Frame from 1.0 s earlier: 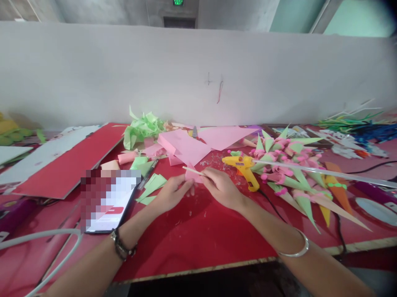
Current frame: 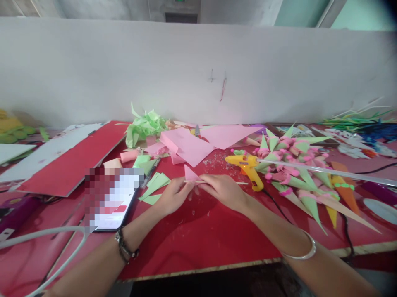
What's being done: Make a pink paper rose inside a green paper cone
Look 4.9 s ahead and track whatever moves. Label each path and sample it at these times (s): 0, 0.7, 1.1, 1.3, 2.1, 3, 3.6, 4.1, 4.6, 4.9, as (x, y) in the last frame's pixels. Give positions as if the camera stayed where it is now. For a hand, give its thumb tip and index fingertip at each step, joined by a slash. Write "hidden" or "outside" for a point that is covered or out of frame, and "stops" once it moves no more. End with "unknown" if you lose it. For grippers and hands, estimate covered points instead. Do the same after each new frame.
thin wooden stick: (215, 182) (220, 184) (221, 184) (216, 185) (213, 189) (228, 183) (224, 194) (227, 183) (222, 192) (227, 183)
small pink paper piece: (191, 175) (191, 176) (192, 175) (191, 176) (190, 181) (190, 177) (195, 185) (191, 181) (197, 191) (197, 188)
left hand: (194, 180)/(196, 194) (193, 180)/(189, 192) (194, 180)/(195, 186) (197, 186)/(195, 187) (195, 186)/(193, 198) (195, 180)/(195, 196) (199, 189)/(195, 198) (195, 180)/(192, 200) (200, 192)/(191, 200) (198, 185)/(194, 198)
right hand: (199, 185)/(198, 184) (198, 186)/(196, 183) (198, 185)/(200, 190) (200, 184)/(206, 195) (198, 191)/(201, 201) (201, 186)/(203, 186) (202, 191)/(209, 202) (201, 187)/(202, 189) (201, 193)/(204, 199) (201, 189)/(205, 190)

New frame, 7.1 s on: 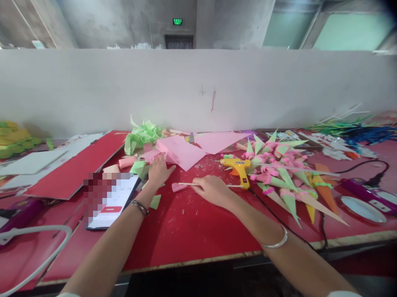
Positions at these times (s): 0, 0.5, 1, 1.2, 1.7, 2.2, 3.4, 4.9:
curled pink paper strip: (163, 150) (164, 161) (182, 170) (185, 173) stops
left hand: (173, 166)/(165, 154) (165, 165)/(165, 165) (179, 174)/(181, 177) (182, 180)/(185, 179) (183, 177)/(185, 172) (187, 180)/(189, 185) (184, 179)/(183, 193) (185, 180)/(185, 196)
right hand: (194, 186)/(197, 189) (195, 181)/(197, 183) (192, 179)/(194, 180) (191, 181)/(197, 190) (190, 179)/(194, 188) (190, 180)/(195, 190) (189, 181)/(198, 191) (189, 183)/(198, 191)

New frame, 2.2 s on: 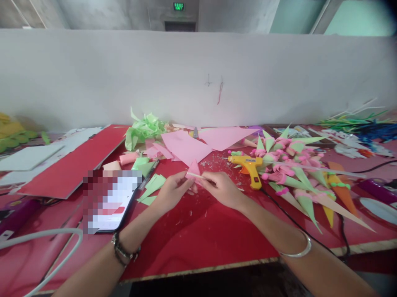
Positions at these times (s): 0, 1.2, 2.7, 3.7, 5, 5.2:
thin wooden stick: (215, 182) (216, 184) (218, 186) (221, 184) (224, 189) (224, 190)
curled pink paper strip: (194, 172) (192, 173) (193, 174) (191, 175) (187, 179) (189, 180)
left hand: (195, 180)/(197, 185) (192, 178)/(191, 194) (194, 180)/(193, 197) (190, 177)/(190, 193) (192, 176)/(190, 199) (195, 181)/(191, 200)
right hand: (199, 179)/(204, 190) (198, 180)/(207, 191) (198, 183)/(207, 191) (197, 185)/(203, 188) (193, 189)/(199, 189) (195, 191)/(197, 193)

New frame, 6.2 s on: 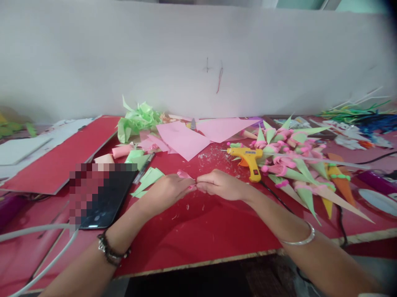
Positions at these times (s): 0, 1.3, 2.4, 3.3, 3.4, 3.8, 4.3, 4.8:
thin wooden stick: (220, 185) (227, 198) (223, 188) (216, 171) (215, 170) (215, 177) (228, 172) (214, 173)
curled pink paper strip: (185, 177) (195, 195) (189, 191) (183, 181) (182, 180) (180, 187) (173, 188) (165, 189)
yellow hot glue gun: (249, 158) (251, 154) (243, 151) (240, 150) stops
left hand: (193, 186)/(189, 190) (189, 197)/(193, 191) (184, 193)/(181, 192) (177, 183)/(175, 185) (176, 181)/(175, 183) (174, 188)/(172, 191) unknown
right hand: (196, 185)/(202, 194) (252, 162)/(254, 171) (241, 164)/(248, 163) (243, 164)/(246, 166) (244, 165)/(246, 164) (246, 177)/(246, 165) (261, 158)/(250, 168) (227, 195)/(209, 184)

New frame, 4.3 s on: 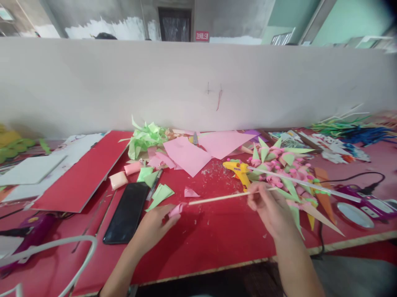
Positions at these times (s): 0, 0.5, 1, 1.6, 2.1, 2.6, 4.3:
thin wooden stick: (231, 196) (219, 192) (218, 186) stops
curled pink paper strip: (185, 207) (179, 209) (186, 213) (191, 209) (195, 213) (196, 212) (198, 216)
right hand: (257, 187)/(248, 194) (229, 211)/(214, 201) (194, 214)/(185, 214) (199, 212)/(194, 216) (202, 215)/(197, 217) (201, 215)/(196, 217) (207, 218)/(201, 219)

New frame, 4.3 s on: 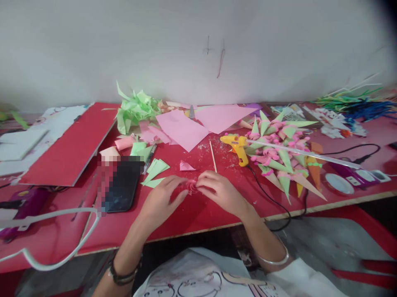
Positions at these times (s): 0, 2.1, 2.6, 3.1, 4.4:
curled pink paper strip: (192, 186) (192, 183) (192, 183) (192, 184) (187, 161)
right hand: (200, 188)/(195, 189) (198, 184)/(194, 184) (198, 184)/(194, 184) (199, 184)/(194, 185) (194, 163)/(190, 165)

